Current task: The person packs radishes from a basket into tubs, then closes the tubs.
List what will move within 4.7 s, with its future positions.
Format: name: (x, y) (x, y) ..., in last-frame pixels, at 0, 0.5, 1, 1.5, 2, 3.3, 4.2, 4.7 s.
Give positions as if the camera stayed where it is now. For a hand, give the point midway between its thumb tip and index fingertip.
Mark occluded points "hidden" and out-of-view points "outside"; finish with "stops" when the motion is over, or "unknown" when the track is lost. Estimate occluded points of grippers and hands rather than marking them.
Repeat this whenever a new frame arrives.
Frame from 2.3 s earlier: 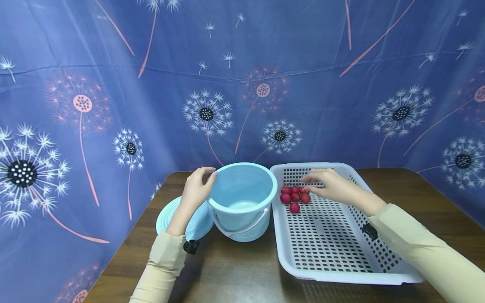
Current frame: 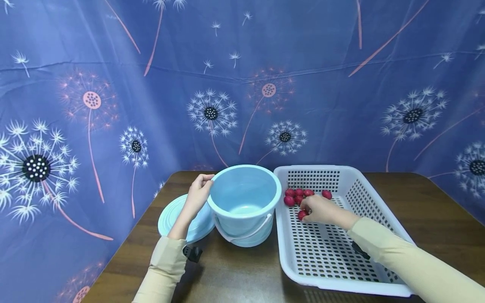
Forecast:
red radish: (302, 215) (303, 208) (300, 193) (289, 175) (272, 169) (241, 173) (238, 178) hidden
right hand: (307, 220) (308, 212) (305, 197) (295, 177) (277, 170) (246, 175) (241, 182) (241, 180)

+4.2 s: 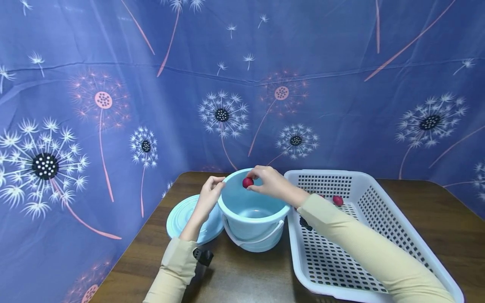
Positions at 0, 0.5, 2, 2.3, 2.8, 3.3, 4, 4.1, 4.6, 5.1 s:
right hand: (251, 186) (251, 185) (271, 174) (287, 174) (309, 179) (323, 186) (325, 199) (325, 201) (327, 208) (327, 209)

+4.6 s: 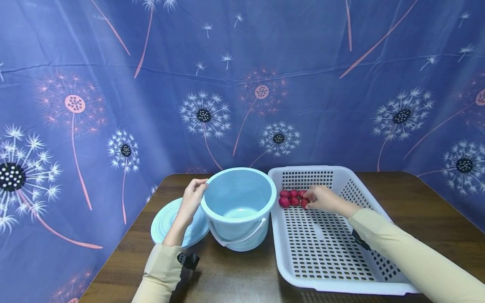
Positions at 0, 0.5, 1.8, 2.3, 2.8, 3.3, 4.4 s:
red radish: (305, 203) (306, 204) (306, 191) (302, 181) (293, 170) (272, 166) (238, 175)
right hand: (310, 204) (310, 205) (310, 195) (306, 184) (296, 171) (274, 167) (241, 177)

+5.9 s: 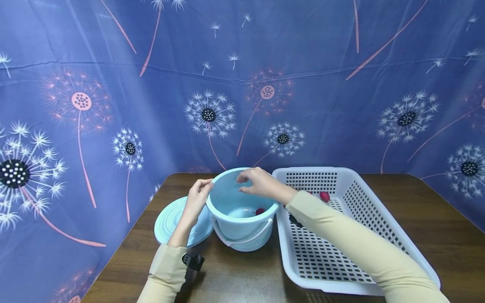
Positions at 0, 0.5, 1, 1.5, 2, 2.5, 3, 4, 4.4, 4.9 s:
right hand: (242, 187) (241, 186) (243, 183) (261, 175) (280, 173) (296, 179) (302, 187) (303, 201) (305, 206) (304, 208)

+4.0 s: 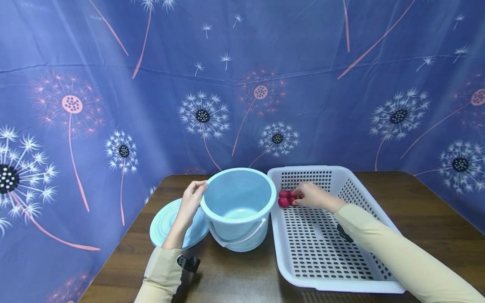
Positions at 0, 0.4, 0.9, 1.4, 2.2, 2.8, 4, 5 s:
red radish: (293, 200) (293, 202) (295, 206) (295, 203) (294, 187) (287, 173) (251, 171) (231, 181)
right hand: (298, 200) (300, 205) (299, 207) (299, 206) (297, 190) (291, 175) (254, 173) (233, 184)

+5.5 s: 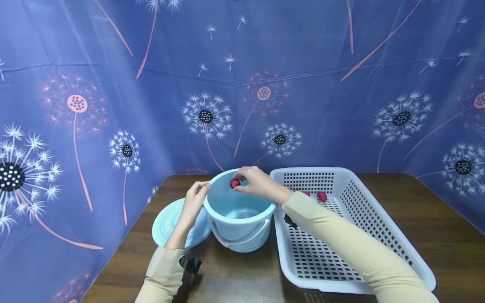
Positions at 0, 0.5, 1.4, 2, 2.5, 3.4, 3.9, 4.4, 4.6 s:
red radish: (235, 183) (252, 211) stops
right hand: (237, 186) (237, 184) (241, 173) (273, 170) (288, 180) (291, 198) (289, 202) (293, 205) (294, 206)

